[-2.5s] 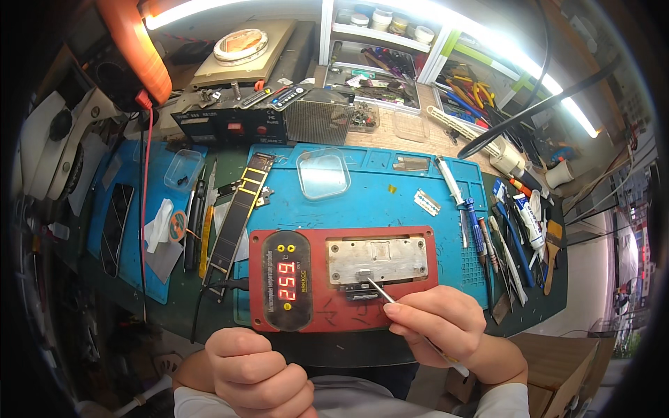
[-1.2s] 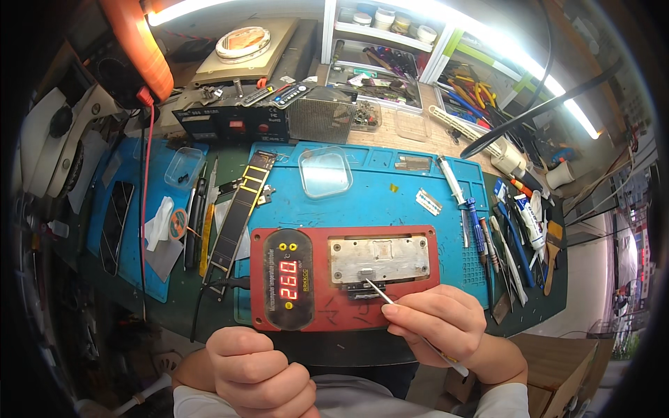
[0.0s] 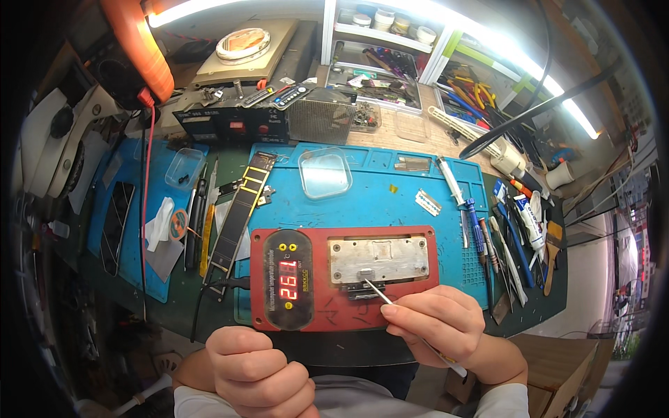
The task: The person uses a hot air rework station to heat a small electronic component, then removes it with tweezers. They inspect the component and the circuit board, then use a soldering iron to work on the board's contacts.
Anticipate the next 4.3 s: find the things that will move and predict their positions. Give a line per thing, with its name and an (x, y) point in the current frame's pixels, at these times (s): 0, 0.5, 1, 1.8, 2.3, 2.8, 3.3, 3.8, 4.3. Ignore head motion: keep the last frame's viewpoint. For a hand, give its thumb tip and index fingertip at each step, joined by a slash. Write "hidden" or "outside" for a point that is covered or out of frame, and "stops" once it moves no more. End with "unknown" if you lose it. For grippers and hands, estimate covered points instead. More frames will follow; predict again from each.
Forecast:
metal tweezers: (416, 330) (415, 331) (416, 330) (417, 328) (410, 342) (407, 341) (413, 352) (455, 345) (465, 266)
small black circuit board with charging port: (365, 287) (365, 287) (365, 287) (365, 287) (365, 287) (363, 288) (365, 310) (382, 304) (390, 260)
right hand: (387, 323)/(387, 309) (388, 323)/(386, 309) (388, 322)/(387, 308) (388, 321)/(390, 307) (393, 331)/(392, 324) (395, 326)/(388, 322) (393, 343)/(391, 342) (422, 337)/(427, 330) (467, 259)/(436, 257)

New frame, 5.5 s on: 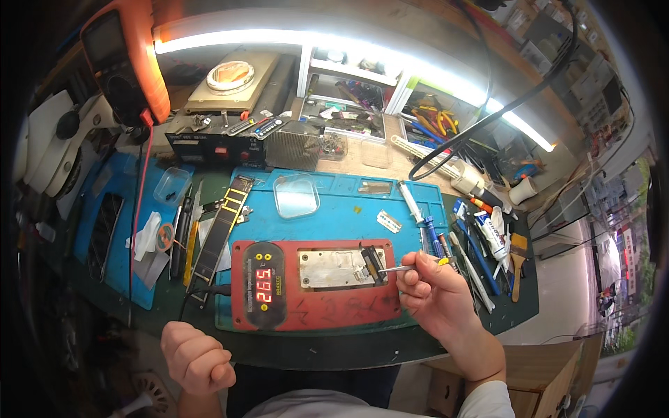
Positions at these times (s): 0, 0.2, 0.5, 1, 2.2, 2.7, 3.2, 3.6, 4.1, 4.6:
metal tweezers: (414, 266) (430, 263) (493, 261) (506, 263) (511, 264) (434, 339) (437, 338) (436, 335) (434, 325) (434, 325)
small black circuit board with charging port: (372, 265) (410, 260) (496, 253) (518, 256) (525, 258) (417, 336) (436, 334) (435, 329) (422, 305) (423, 307)
left hand: (226, 361)/(222, 353) (224, 362)/(220, 354) (217, 369)/(216, 358) (219, 376)/(218, 357) (217, 370)/(212, 358) (257, 370)/(244, 365) (257, 356)/(246, 357) stops
right hand: (426, 253)/(403, 258) (447, 249)/(434, 255) (492, 240)/(495, 252) (507, 242)/(509, 257) (511, 249)/(514, 260) (450, 336)/(440, 338) (451, 328)/(446, 331) (451, 325)/(446, 329) (447, 322)/(438, 318) (446, 323)/(440, 318)

